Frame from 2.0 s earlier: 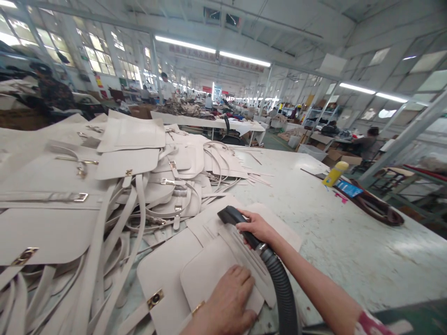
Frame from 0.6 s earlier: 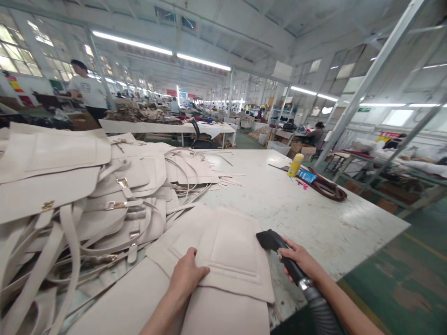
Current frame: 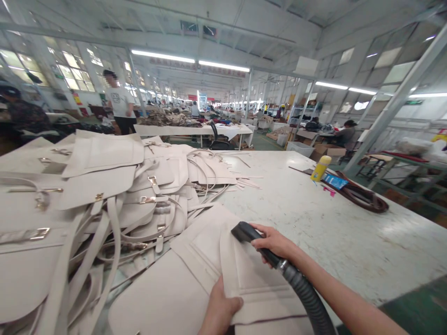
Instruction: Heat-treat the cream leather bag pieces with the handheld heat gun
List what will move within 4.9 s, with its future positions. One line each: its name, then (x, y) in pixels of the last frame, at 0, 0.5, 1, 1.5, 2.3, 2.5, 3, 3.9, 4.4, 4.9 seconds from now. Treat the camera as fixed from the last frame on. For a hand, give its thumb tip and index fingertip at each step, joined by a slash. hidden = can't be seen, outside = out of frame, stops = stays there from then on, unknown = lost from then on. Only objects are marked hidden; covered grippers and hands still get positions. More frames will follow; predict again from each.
black heat gun with hose: (256, 239) (239, 220) (375, 281) outside outside outside (246, 333) (274, 302) (283, 265) (264, 252)
cream leather bag piece: (262, 302) (253, 310) (193, 152) (193, 283) (193, 287) (194, 290) (190, 287) (196, 276) (196, 280) (201, 313)
left hand: (239, 304)/(240, 275) (238, 300)/(240, 278) (182, 204)/(195, 196) outside/(206, 302) outside/(195, 303) outside/(193, 307) outside/(209, 325) (200, 319)/(200, 330) (197, 328)/outside outside
right hand: (256, 245)/(248, 225) (232, 219)/(231, 208) (379, 292)/(365, 253) outside/(326, 314) outside outside/(237, 326) outside/(247, 315) outside/(277, 288) (281, 264)/(279, 245) (260, 248)/(258, 233)

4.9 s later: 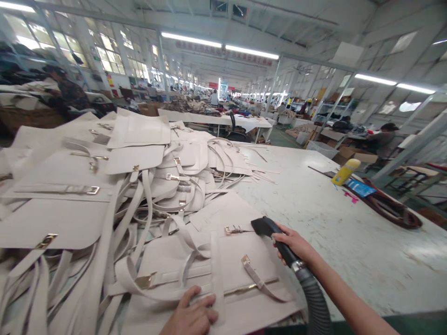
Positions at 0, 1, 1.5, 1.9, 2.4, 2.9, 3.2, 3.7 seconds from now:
black heat gun with hose: (276, 237) (229, 255) (234, 259) (239, 262) (244, 266) (247, 269) (235, 255) (245, 259)
cream leather bag piece: (215, 274) (208, 286) (210, 207) (168, 188) (101, 160) stops
left hand: (207, 322)/outside outside/(216, 333) (169, 179)/(172, 183) unknown
right hand: (273, 233)/(271, 221) (226, 257)/(217, 232) unknown

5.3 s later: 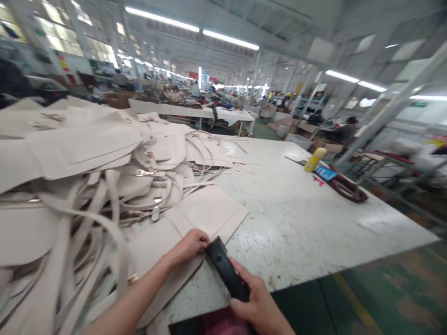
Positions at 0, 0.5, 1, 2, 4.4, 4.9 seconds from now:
black heat gun with hose: (228, 272) (232, 261) (235, 252) (285, 261) (275, 270) (248, 293)
cream leather bag piece: (183, 233) (205, 200) (190, 222) (188, 256) hidden (201, 269)

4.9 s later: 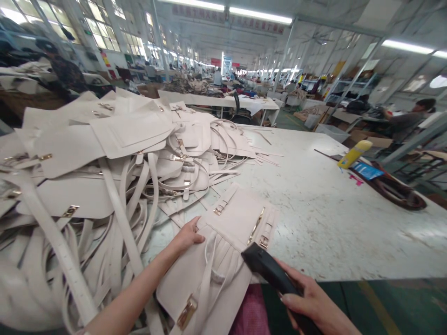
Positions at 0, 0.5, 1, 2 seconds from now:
black heat gun with hose: (274, 275) (273, 276) (224, 240) (304, 235)
cream leather bag piece: (223, 247) (225, 248) (225, 248) (235, 244)
left hand: (205, 240)/(209, 219) (206, 244)/(212, 224) (201, 246)/(206, 226) (216, 228)/(218, 223)
right hand: (286, 299)/(273, 258) (285, 308)/(269, 265) (223, 252)/(213, 222) (301, 229)/(299, 219)

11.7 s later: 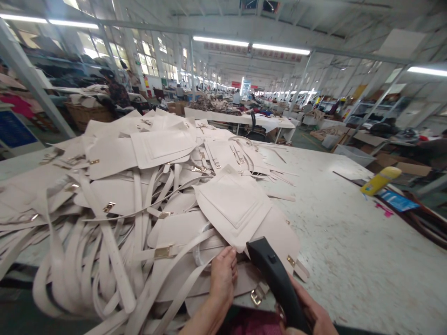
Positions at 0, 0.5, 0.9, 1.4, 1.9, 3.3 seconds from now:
black heat gun with hose: (276, 277) (289, 271) (277, 270) (264, 269) (299, 256) (241, 205)
cream leather bag piece: (244, 216) (244, 216) (245, 213) (245, 212) (241, 229) (226, 226)
left hand: (237, 248)/(235, 253) (240, 260)/(247, 248) (240, 242)/(248, 243) (243, 241)/(249, 230) (263, 272)/(271, 244) (224, 186)/(224, 190)
right hand: (290, 320)/(278, 272) (288, 300)/(289, 260) unknown

